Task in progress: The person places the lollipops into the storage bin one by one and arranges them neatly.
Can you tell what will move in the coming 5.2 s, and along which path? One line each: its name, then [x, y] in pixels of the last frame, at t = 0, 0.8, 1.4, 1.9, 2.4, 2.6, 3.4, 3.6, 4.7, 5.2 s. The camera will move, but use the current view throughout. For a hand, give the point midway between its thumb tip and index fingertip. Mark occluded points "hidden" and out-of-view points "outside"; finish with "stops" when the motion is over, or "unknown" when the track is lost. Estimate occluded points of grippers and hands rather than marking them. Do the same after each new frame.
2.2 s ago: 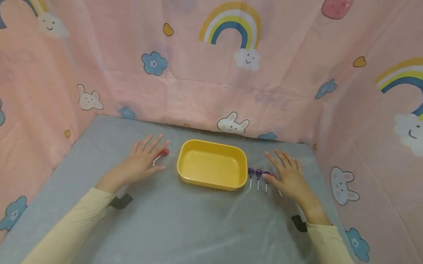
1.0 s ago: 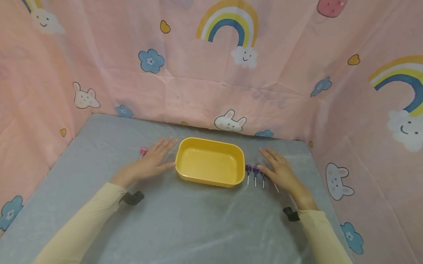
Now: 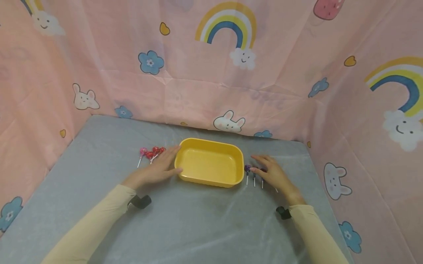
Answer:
purple lollipop: [248, 173] [248, 173] [248, 173] [248, 173] [248, 173] [248, 173] [248, 173] [248, 171] [250, 161] [244, 159]
right hand: [256, 162] [255, 164] [253, 167] [253, 167] [253, 167] [253, 167] [253, 166] [253, 165] [255, 155] [249, 153]

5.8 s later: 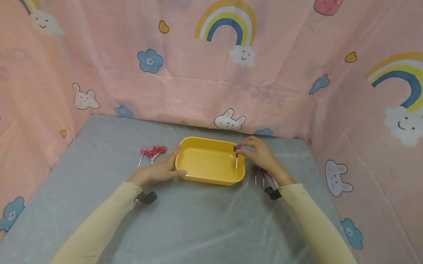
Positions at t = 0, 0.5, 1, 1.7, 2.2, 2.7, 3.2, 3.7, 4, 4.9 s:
purple lollipop: [237, 154] [233, 153] [232, 153] [227, 154] [224, 153] [221, 153] [218, 153] [217, 153] [217, 152] [210, 151]
right hand: [242, 148] [239, 148] [237, 147] [233, 147] [230, 147] [226, 148] [224, 147] [223, 147] [222, 147] [215, 144]

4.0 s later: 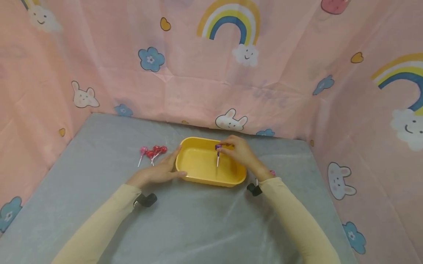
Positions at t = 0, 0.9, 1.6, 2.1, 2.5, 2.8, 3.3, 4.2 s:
purple lollipop: [218, 153] [211, 151] [201, 151] [194, 153] [190, 155] [188, 155] [186, 158] [186, 160]
right hand: [224, 148] [217, 145] [206, 146] [199, 147] [196, 149] [194, 149] [193, 152] [192, 153]

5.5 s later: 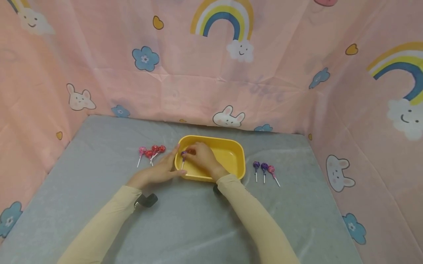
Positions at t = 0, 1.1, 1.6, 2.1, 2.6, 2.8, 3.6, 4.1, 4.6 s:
right hand: [190, 154] [191, 152] [195, 153] [208, 148] [224, 143] [231, 142] [253, 147] [260, 154] [261, 159]

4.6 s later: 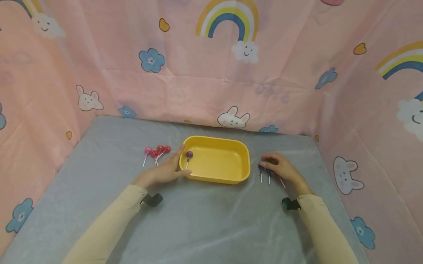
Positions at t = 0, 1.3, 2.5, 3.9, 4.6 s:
purple lollipop: [261, 171] [261, 170] [260, 170] [262, 165] [258, 155]
right hand: [266, 160] [265, 164] [265, 164] [267, 158] [264, 149]

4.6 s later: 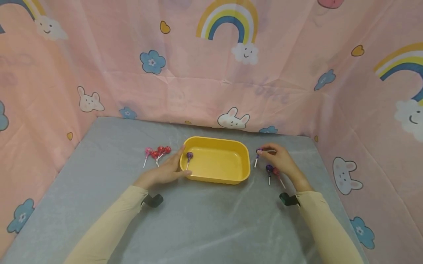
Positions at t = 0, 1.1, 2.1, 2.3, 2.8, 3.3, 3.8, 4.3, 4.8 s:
purple lollipop: [258, 155] [238, 150] [228, 148] [225, 147] [217, 144] [208, 145] [202, 146] [200, 149] [197, 151]
right hand: [264, 150] [244, 145] [233, 143] [230, 141] [223, 139] [214, 140] [209, 141] [205, 144] [203, 147]

